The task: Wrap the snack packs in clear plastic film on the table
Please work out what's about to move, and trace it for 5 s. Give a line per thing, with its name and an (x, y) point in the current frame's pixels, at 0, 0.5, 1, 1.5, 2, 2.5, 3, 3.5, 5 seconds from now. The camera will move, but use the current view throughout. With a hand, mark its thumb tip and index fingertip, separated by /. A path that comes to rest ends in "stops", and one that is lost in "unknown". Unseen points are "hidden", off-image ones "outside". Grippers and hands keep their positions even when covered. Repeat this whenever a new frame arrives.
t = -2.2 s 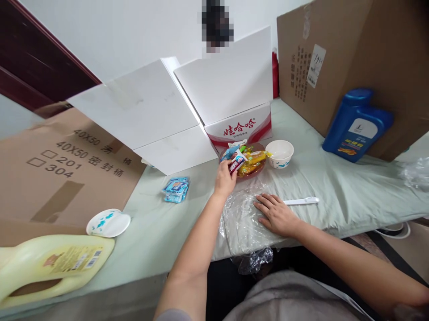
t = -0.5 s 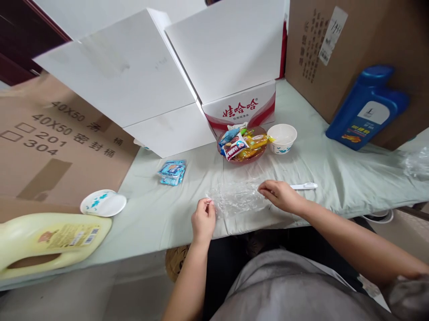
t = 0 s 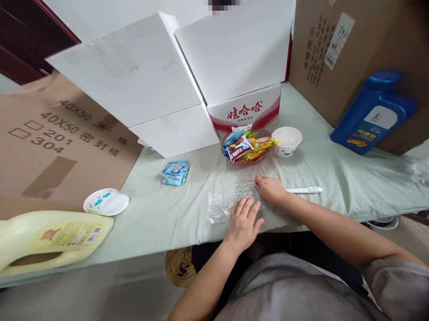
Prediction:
clear plastic film: (235, 202) (239, 197) (238, 194) (250, 197) (249, 197) (249, 202) (251, 203) (262, 202) (256, 205)
left hand: (259, 218)/(260, 205) (266, 227)/(267, 207) (263, 225)/(258, 201) (233, 223)/(231, 208) (219, 222)/(224, 220) (216, 205)/(218, 204) (239, 206)/(238, 201) (262, 221)/(261, 204) (261, 221)/(265, 212)
right hand: (256, 185)/(257, 184) (259, 179)/(260, 179) (266, 207)/(264, 200) (283, 202)/(290, 201) (279, 205)/(277, 206) (280, 194)/(279, 194) (265, 215)/(260, 197) (289, 227)/(280, 203) (247, 192)/(250, 191)

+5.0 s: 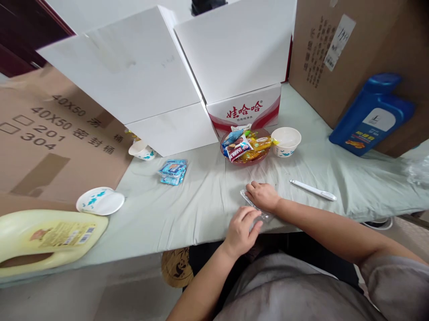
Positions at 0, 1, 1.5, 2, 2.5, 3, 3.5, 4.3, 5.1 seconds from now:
clear plastic film: (255, 205) (264, 212) (257, 204) (260, 201) (255, 199) hidden hidden hidden hidden
blue snack pack: (172, 173) (172, 173) (172, 173) (172, 173) (172, 173) (172, 173) (172, 173) (175, 176) (250, 195)
blue snack pack: (171, 180) (171, 180) (171, 180) (171, 180) (171, 180) (171, 180) (171, 180) (175, 183) (206, 203)
left hand: (260, 221)/(264, 212) (261, 214)/(263, 205) (247, 210)/(251, 192) (247, 209)/(256, 205) (246, 206)/(249, 200) (248, 207)/(252, 204) (251, 210)/(253, 206) (176, 183)/(177, 174) (238, 199)/(235, 190)
right hand: (246, 192)/(249, 191) (273, 232)/(266, 229) (257, 197)/(259, 197) (262, 188)/(265, 186) (263, 202)/(255, 201) (276, 142)/(279, 146) (297, 164)/(295, 162) (306, 193)/(302, 186) (305, 191)/(301, 184)

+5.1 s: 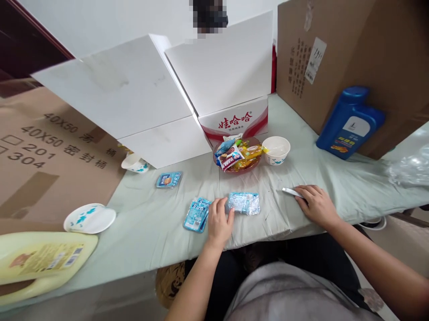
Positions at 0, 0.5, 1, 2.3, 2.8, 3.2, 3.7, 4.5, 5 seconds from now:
white pen-shaped cutter: (295, 193) (261, 203) (299, 198) stops
blue snack pack: (243, 203) (243, 203) (241, 200) (250, 202) (253, 206) (252, 207) (249, 206) (240, 134) (243, 139)
clear plastic film: (245, 204) (244, 204) (244, 198) (242, 205) (247, 213) (245, 212) (246, 202) (254, 203) (254, 204)
left hand: (232, 208)/(228, 199) (234, 214)/(237, 206) (234, 213)/(238, 211) (209, 214)/(209, 206) (240, 228)/(245, 222) (243, 219)/(242, 209) (249, 215)/(245, 193) (251, 217)/(243, 192) (250, 217)/(247, 199)
right hand: (296, 196)/(292, 189) (260, 206)/(256, 202) (259, 208)/(255, 189) (278, 202)/(273, 206) (275, 218)/(271, 216) (267, 219)/(262, 196) (253, 218)/(247, 201) (256, 136)/(247, 130) (255, 143)/(249, 138)

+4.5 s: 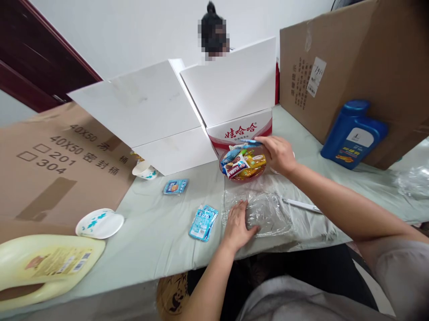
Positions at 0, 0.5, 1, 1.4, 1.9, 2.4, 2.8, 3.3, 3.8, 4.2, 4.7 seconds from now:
clear plastic film: (260, 212) (260, 214) (251, 217) (251, 223) (256, 221) (254, 223) (255, 222) (257, 222) (252, 222) (257, 222) (258, 218)
left hand: (256, 227)/(248, 201) (256, 226)/(253, 208) (247, 233)/(243, 216) (238, 255)/(240, 260) (231, 231)/(226, 222) (232, 232)/(230, 219) (240, 230)/(236, 232) (244, 236)/(238, 227) (232, 230)/(229, 219) (234, 227)/(227, 216) (233, 220)/(225, 220)
right hand: (261, 147)/(253, 141) (260, 152)/(254, 148) (271, 241)/(260, 218) (287, 249)/(269, 239) (282, 218)/(280, 216) (281, 221)/(277, 217) (274, 227)/(271, 212) (274, 212)/(268, 210) (274, 218)/(274, 217) (281, 204)/(282, 209) (283, 201)/(286, 210)

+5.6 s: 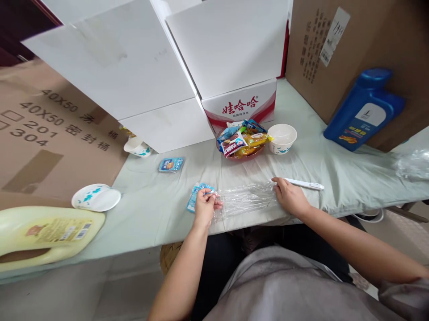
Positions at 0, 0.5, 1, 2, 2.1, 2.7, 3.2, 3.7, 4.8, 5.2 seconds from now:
clear plastic film: (246, 198) (251, 195) (249, 199) (247, 199) (245, 199) (246, 200) (266, 206) (265, 196) (261, 197) (258, 198)
left hand: (219, 193)/(210, 191) (234, 198)/(235, 194) (250, 211)/(252, 194) (216, 204)/(215, 200) (216, 203)/(213, 197) (248, 219)/(244, 200) (272, 237)/(272, 215) (265, 235)/(258, 200) (250, 213)/(262, 209) (250, 212)/(257, 205)
right hand: (276, 186)/(272, 180) (276, 186)/(275, 181) (262, 206)/(256, 190) (276, 191)/(274, 192) (273, 187)/(274, 188) (263, 225)/(256, 198) (289, 241)/(278, 243) (256, 182)/(254, 181) (266, 223)/(255, 216) (257, 194)/(256, 190)

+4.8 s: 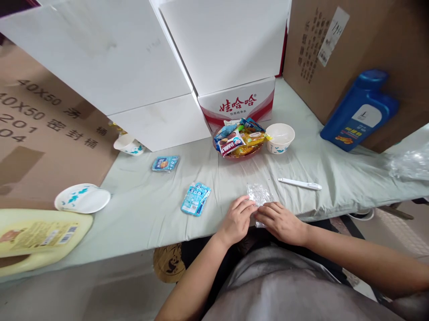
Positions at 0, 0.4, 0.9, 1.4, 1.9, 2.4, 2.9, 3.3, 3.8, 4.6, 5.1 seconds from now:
white pen-shaped cutter: (300, 184) (300, 184) (300, 184) (300, 184) (300, 184) (290, 183) (285, 183) (280, 183) (293, 188) stops
clear plastic film: (259, 198) (255, 199) (257, 193) (275, 141) hidden hidden hidden hidden hidden hidden hidden
blue snack pack: (196, 199) (196, 199) (196, 199) (196, 199) (196, 199) (206, 193) (242, 206) (243, 206) (238, 203) (232, 202) (234, 197)
clear plastic film: hidden hidden hidden hidden hidden (208, 192) (242, 207) (244, 207) (239, 206) (225, 198) (235, 194)
left hand: (247, 214)/(259, 210) (248, 212)/(254, 206) (249, 213)/(256, 203) (248, 211)/(253, 208) (242, 212)/(245, 207) (198, 195)/(198, 189) (229, 195)/(232, 194) (240, 206)/(239, 201) (244, 211)/(239, 200) (217, 193)/(214, 195) (208, 191)/(202, 196)
right hand: (263, 224)/(253, 217) (255, 194)/(253, 191) (261, 178)/(260, 179) (281, 144)/(271, 141) (280, 140)/(278, 138) (293, 187)/(287, 184) (258, 209)/(248, 206) (282, 186)/(276, 185) (246, 213)/(240, 200) (239, 211)/(233, 197) (269, 185)/(266, 186)

